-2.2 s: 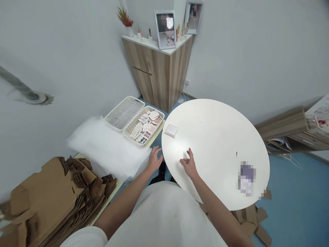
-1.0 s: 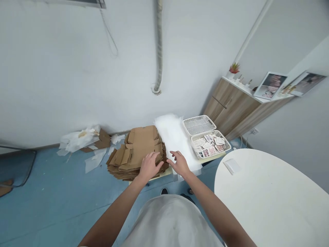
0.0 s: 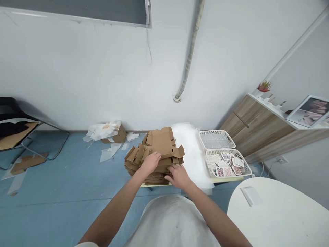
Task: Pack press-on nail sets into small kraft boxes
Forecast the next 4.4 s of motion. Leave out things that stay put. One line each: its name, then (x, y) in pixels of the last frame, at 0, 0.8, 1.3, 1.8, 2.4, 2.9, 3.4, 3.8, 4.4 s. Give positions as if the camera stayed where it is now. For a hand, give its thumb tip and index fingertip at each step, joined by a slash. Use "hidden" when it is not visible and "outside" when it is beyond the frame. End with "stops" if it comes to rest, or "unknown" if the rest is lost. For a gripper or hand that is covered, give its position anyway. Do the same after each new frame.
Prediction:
kraft cardboard mailer box: (163, 145) (188, 163) (222, 186) outside outside outside outside outside outside
left hand: (161, 157)/(161, 160) (183, 185)/(190, 187) (219, 209)/(222, 202) (245, 236)/(241, 212) outside (260, 243)/(256, 236) outside outside outside
right hand: (166, 178)/(167, 172) (197, 179)/(201, 166) (242, 211)/(245, 197) outside outside outside outside outside outside

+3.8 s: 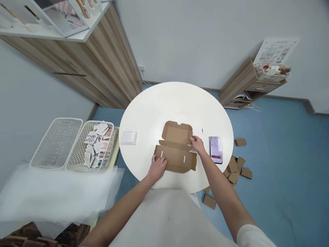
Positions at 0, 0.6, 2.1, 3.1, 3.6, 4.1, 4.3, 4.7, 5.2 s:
kraft cardboard mailer box: (176, 148) (173, 152) (163, 169) (162, 171) (162, 172) (162, 171) (161, 170) (164, 169) (168, 167)
left hand: (162, 167)/(168, 161) (164, 167)/(169, 150) (152, 172)/(151, 165) (152, 175)/(148, 165) (155, 188)/(155, 161) (157, 189)/(155, 162) (157, 189)/(155, 163) (159, 190)/(157, 163) (157, 176)/(155, 168)
right hand: (191, 138)/(191, 136) (188, 148)/(186, 146) (171, 186)/(171, 164) (170, 192)/(169, 166) (173, 184)/(181, 164) (183, 177)/(180, 174) (178, 174)/(179, 172) (180, 175)/(180, 171) (182, 178)/(185, 171)

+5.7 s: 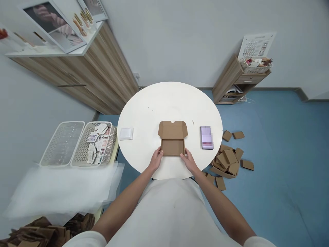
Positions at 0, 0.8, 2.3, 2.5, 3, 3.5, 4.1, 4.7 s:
kraft cardboard mailer box: (173, 139) (170, 137) (170, 137) (170, 137) (170, 137) (170, 137) (166, 140) (168, 139)
white foam-wrapped nail set: (126, 134) (126, 134) (147, 135) (163, 141) (171, 145) (169, 148) stops
left hand: (162, 151)/(161, 147) (156, 154)/(155, 149) (141, 138)/(143, 133) (156, 142)/(159, 138) (162, 152)/(165, 149) (163, 157)/(165, 153) (158, 148)/(158, 145) (149, 136)/(158, 134)
right hand: (182, 154)/(184, 147) (180, 158)/(185, 153) (148, 140)/(152, 138) (164, 146)/(168, 144) (176, 151)/(177, 147) (176, 152)/(175, 150) (180, 142)/(179, 138) unknown

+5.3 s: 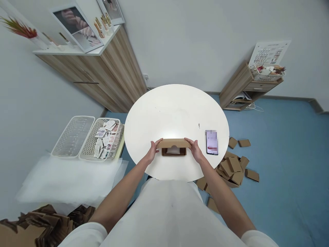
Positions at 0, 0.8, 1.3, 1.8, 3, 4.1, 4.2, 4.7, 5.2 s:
kraft cardboard mailer box: (174, 146) (174, 150) (166, 151) (161, 154) (162, 156) (167, 160) (168, 161) (225, 182) (275, 191)
left hand: (151, 142)/(163, 139) (164, 160)/(159, 148) (159, 160)/(156, 145) (152, 151)/(153, 144) (151, 154)/(154, 149) (158, 163)/(158, 153) (159, 164)/(159, 153) (218, 186)/(215, 165) (267, 196)/(262, 176)
right hand: (196, 141)/(184, 139) (182, 159)/(187, 149) (172, 163)/(181, 149) (177, 157)/(177, 149) (175, 159)/(176, 152) (177, 167)/(180, 158) (177, 167)/(180, 158) (235, 192)/(239, 185) (272, 202)/(287, 205)

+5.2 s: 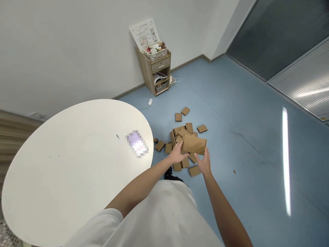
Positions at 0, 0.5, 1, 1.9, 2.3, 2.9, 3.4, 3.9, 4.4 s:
left hand: (189, 155)/(183, 140) (158, 178)/(156, 168) (90, 228)/(90, 217) outside outside outside outside outside outside
right hand: (195, 154)/(205, 147) (165, 177)/(163, 165) (110, 212)/(109, 205) outside outside outside outside outside outside

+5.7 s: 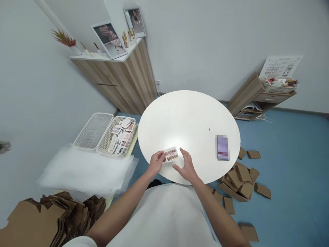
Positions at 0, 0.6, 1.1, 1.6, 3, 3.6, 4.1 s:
white card of press-on nails: (171, 154) (172, 156) (160, 149) (149, 145) (148, 142) (147, 136) (147, 136)
left hand: (167, 154)/(168, 155) (169, 152)/(170, 151) (157, 159)/(157, 142) (146, 151)/(146, 139) (144, 153)/(146, 146) (144, 147)/(144, 140) (144, 147)/(145, 140)
right hand: (175, 166)/(180, 149) (177, 164)/(177, 149) (162, 157)/(164, 145) (151, 151)/(153, 140) (150, 154)/(150, 146) (148, 148)/(148, 141) (148, 148)/(148, 141)

